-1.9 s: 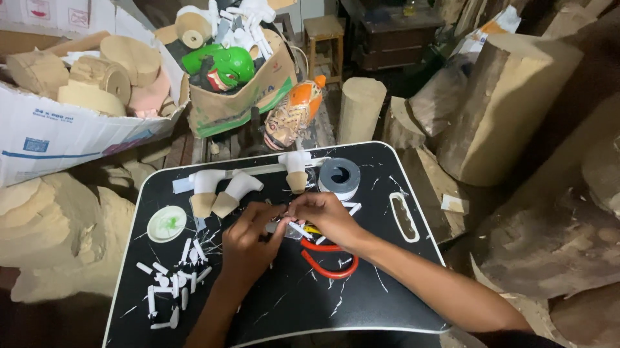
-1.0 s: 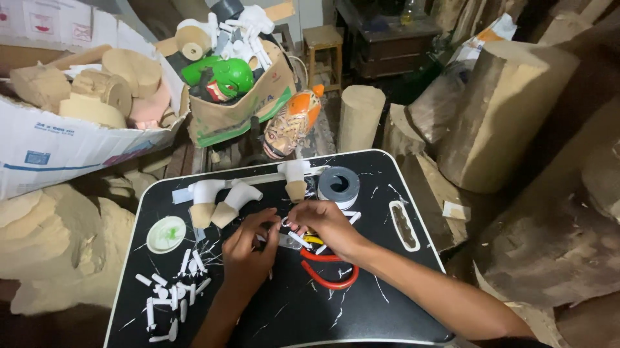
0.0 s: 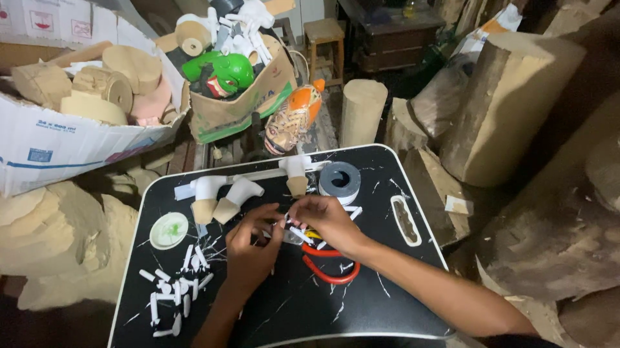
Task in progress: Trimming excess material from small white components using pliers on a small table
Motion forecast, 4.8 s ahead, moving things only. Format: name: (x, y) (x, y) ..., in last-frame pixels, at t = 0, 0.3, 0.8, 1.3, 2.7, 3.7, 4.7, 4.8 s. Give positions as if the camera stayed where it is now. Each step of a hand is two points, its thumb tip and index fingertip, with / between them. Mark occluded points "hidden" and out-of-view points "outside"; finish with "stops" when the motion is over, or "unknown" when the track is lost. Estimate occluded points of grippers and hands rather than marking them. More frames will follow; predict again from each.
right hand: (293, 212)/(290, 219) (292, 216)/(288, 218) (291, 218)/(289, 225) (294, 213)/(287, 219) (294, 213)/(284, 211) (292, 213)/(287, 193) (294, 216)/(291, 218) (290, 216)/(290, 221)

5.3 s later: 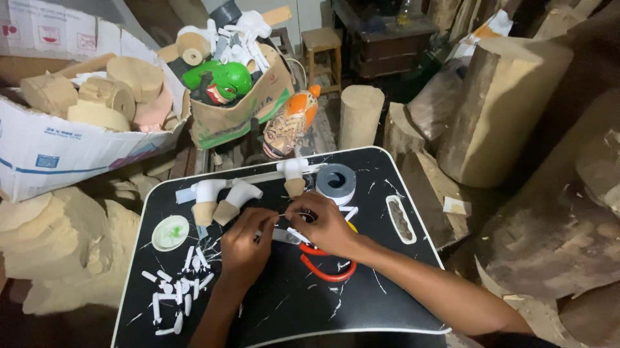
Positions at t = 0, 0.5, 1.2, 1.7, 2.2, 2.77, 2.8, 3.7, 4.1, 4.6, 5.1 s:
short white string: (281, 215) (278, 212) (281, 212) (281, 218) (280, 217) (282, 214) (282, 214) (280, 224) stops
left hand: (278, 215)/(278, 215) (267, 209)/(266, 212) (278, 215)/(283, 216) (279, 218)/(281, 218) (278, 218)/(280, 220) (276, 217)/(280, 212) (277, 217)/(280, 213) (278, 222)/(281, 225) (279, 226)/(280, 221) stops
right hand: (289, 215)/(288, 214) (294, 213)/(291, 215) (284, 217)/(283, 215) (284, 221)/(283, 217) (282, 223)/(279, 216) (284, 223)/(282, 219) (284, 223)/(281, 219) (285, 229)/(282, 227) (284, 219)/(280, 213) (280, 225)/(277, 220) (283, 225)/(278, 221)

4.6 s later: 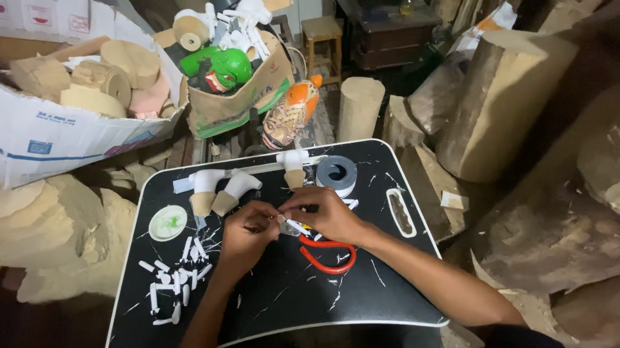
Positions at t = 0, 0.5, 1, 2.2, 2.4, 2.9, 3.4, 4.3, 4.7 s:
short white string: (281, 217) (282, 219) (283, 222) (277, 213) (282, 213) (284, 208) stops
left hand: (280, 221)/(279, 215) (281, 219)/(279, 217) (278, 218)/(273, 213) (284, 214)/(280, 201) (280, 210)/(281, 205) (280, 210)/(282, 210) (274, 210)/(276, 210) (270, 205)/(272, 203) (277, 209)/(280, 207)
right hand: (282, 215)/(279, 211) (285, 215)/(279, 211) (281, 218)/(280, 212) (285, 214)/(281, 207) (285, 214)/(280, 207) (289, 206)/(285, 204) (292, 204)/(286, 202) (299, 202)/(292, 197) (288, 209)/(282, 206)

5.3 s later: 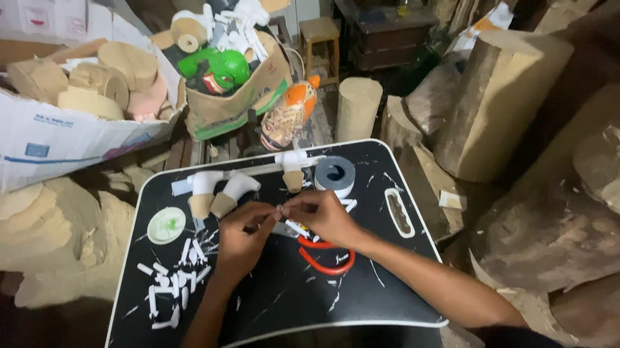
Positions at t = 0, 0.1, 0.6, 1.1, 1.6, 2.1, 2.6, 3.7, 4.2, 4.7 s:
short white string: (280, 209) (280, 209) (277, 209) (281, 207) (282, 210) (279, 214) (277, 218) (282, 222) (283, 221) (283, 217)
left hand: (276, 212)/(279, 211) (277, 211)/(282, 211) (277, 211)/(278, 213) (269, 205)/(276, 205) (279, 214)/(281, 209) (278, 213)/(279, 210) (276, 213)/(275, 212) (278, 220)/(275, 213) (288, 227)/(279, 209) (277, 219)/(276, 209)

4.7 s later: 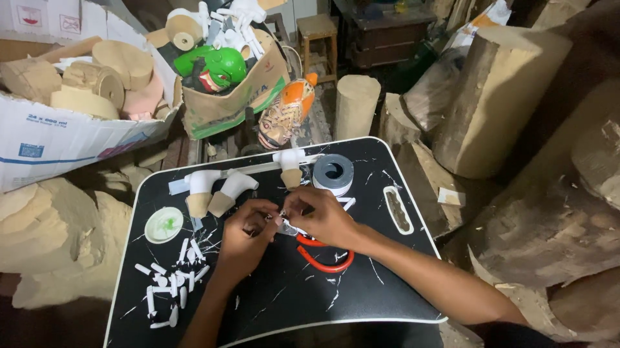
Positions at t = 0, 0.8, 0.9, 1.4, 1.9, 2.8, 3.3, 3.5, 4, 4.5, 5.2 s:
left hand: (277, 218)/(276, 208) (274, 214)/(273, 209) (276, 215)/(273, 208) (280, 215)/(280, 208) (278, 214)/(278, 204) (277, 212)/(274, 198) (276, 211)/(276, 198) (276, 209)/(279, 205) (265, 203)/(268, 206) (284, 217)/(281, 202) (270, 211)/(270, 210)
right hand: (290, 213)/(285, 209) (288, 214)/(284, 211) (286, 216)/(283, 210) (288, 216)/(284, 212) (287, 215)/(285, 213) (282, 213)/(284, 210) (281, 219)/(280, 215) (280, 225)/(279, 222) (284, 216)/(280, 213) (284, 214)/(281, 213) (292, 207)/(288, 209)

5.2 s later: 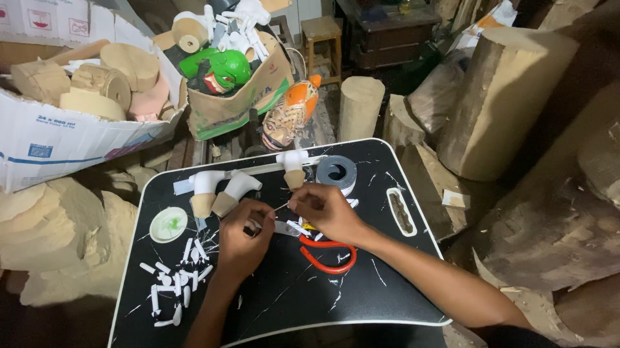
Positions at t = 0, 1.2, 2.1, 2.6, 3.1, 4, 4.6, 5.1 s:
right hand: (294, 208)/(291, 210) (295, 206)/(289, 206) (285, 215)/(282, 211) (286, 213)/(283, 208) (291, 212)/(285, 210) (291, 213)/(284, 214) (284, 218)/(278, 212) (287, 214)/(281, 210)

